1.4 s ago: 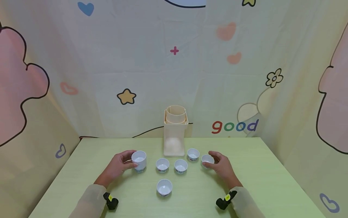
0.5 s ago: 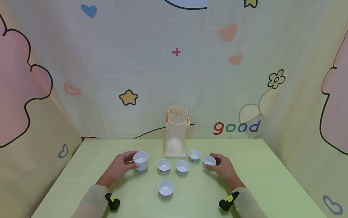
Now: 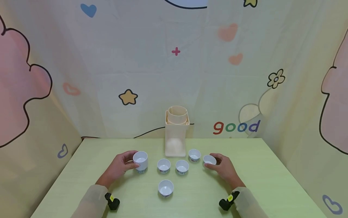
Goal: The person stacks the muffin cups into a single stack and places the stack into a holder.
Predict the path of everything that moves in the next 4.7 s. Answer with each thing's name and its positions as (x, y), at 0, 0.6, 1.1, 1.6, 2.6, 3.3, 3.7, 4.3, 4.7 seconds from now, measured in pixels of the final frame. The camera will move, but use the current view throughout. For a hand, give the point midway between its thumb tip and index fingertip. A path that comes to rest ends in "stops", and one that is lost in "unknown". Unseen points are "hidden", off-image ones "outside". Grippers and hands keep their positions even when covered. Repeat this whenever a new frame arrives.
white muffin cup with blue print: (209, 161) (209, 162) (206, 160) (202, 161) (194, 160) (185, 159) (178, 159) (167, 156) (161, 155)
right hand: (206, 156) (206, 156) (203, 155) (200, 155) (192, 156) (184, 155) (177, 154) (168, 152) (163, 151)

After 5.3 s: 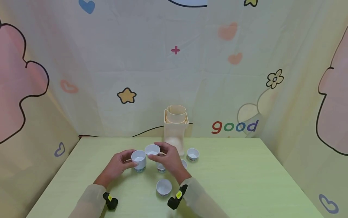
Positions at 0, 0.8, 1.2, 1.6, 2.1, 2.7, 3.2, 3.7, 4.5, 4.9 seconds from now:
white muffin cup with blue print: (152, 151) (143, 149) (140, 150) (138, 151) (138, 153) (139, 155) stops
right hand: (155, 146) (147, 145) (143, 146) (142, 146) (142, 149) (142, 151) (142, 153) (143, 153) (152, 151) (159, 158)

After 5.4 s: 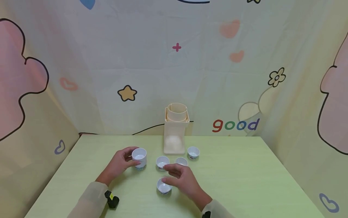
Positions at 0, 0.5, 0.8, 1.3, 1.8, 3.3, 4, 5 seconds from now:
white muffin cup with blue print: (164, 186) (164, 186) (164, 185) (165, 185) (165, 185) (160, 169) (154, 157) (149, 148)
right hand: (166, 168) (167, 177) (166, 179) (165, 180) (165, 180) (161, 164) (157, 152) (153, 144)

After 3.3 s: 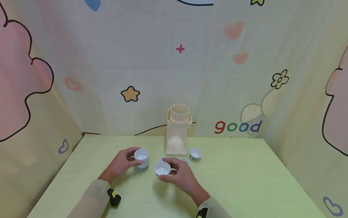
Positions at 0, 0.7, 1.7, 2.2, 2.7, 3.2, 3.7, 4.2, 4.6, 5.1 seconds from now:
white muffin cup with blue print: (163, 170) (157, 157) (151, 148) (147, 147) (143, 149) (141, 151) (141, 154) stops
right hand: (163, 164) (159, 153) (155, 144) (151, 144) (147, 145) (146, 147) (147, 150) stops

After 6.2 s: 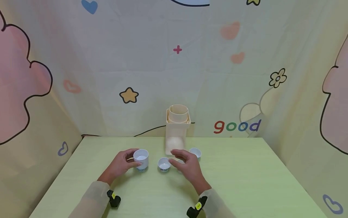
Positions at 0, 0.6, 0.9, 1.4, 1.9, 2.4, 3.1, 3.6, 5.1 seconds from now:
white muffin cup with blue print: (183, 165) (183, 165) (183, 165) (182, 166) (182, 166) (183, 166) (181, 168) (175, 164) (149, 150)
right hand: (172, 153) (185, 157) (184, 160) (183, 161) (183, 161) (183, 161) (181, 162) (176, 159) (153, 145)

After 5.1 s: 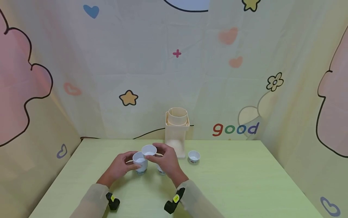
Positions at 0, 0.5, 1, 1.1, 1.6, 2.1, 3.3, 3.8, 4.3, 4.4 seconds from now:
white muffin cup with blue print: (149, 151) (143, 151) (141, 152) (141, 153) (140, 155) stops
right hand: (153, 148) (148, 147) (145, 148) (145, 148) (145, 151) (144, 152) (146, 153) (148, 153) (154, 155) (156, 156)

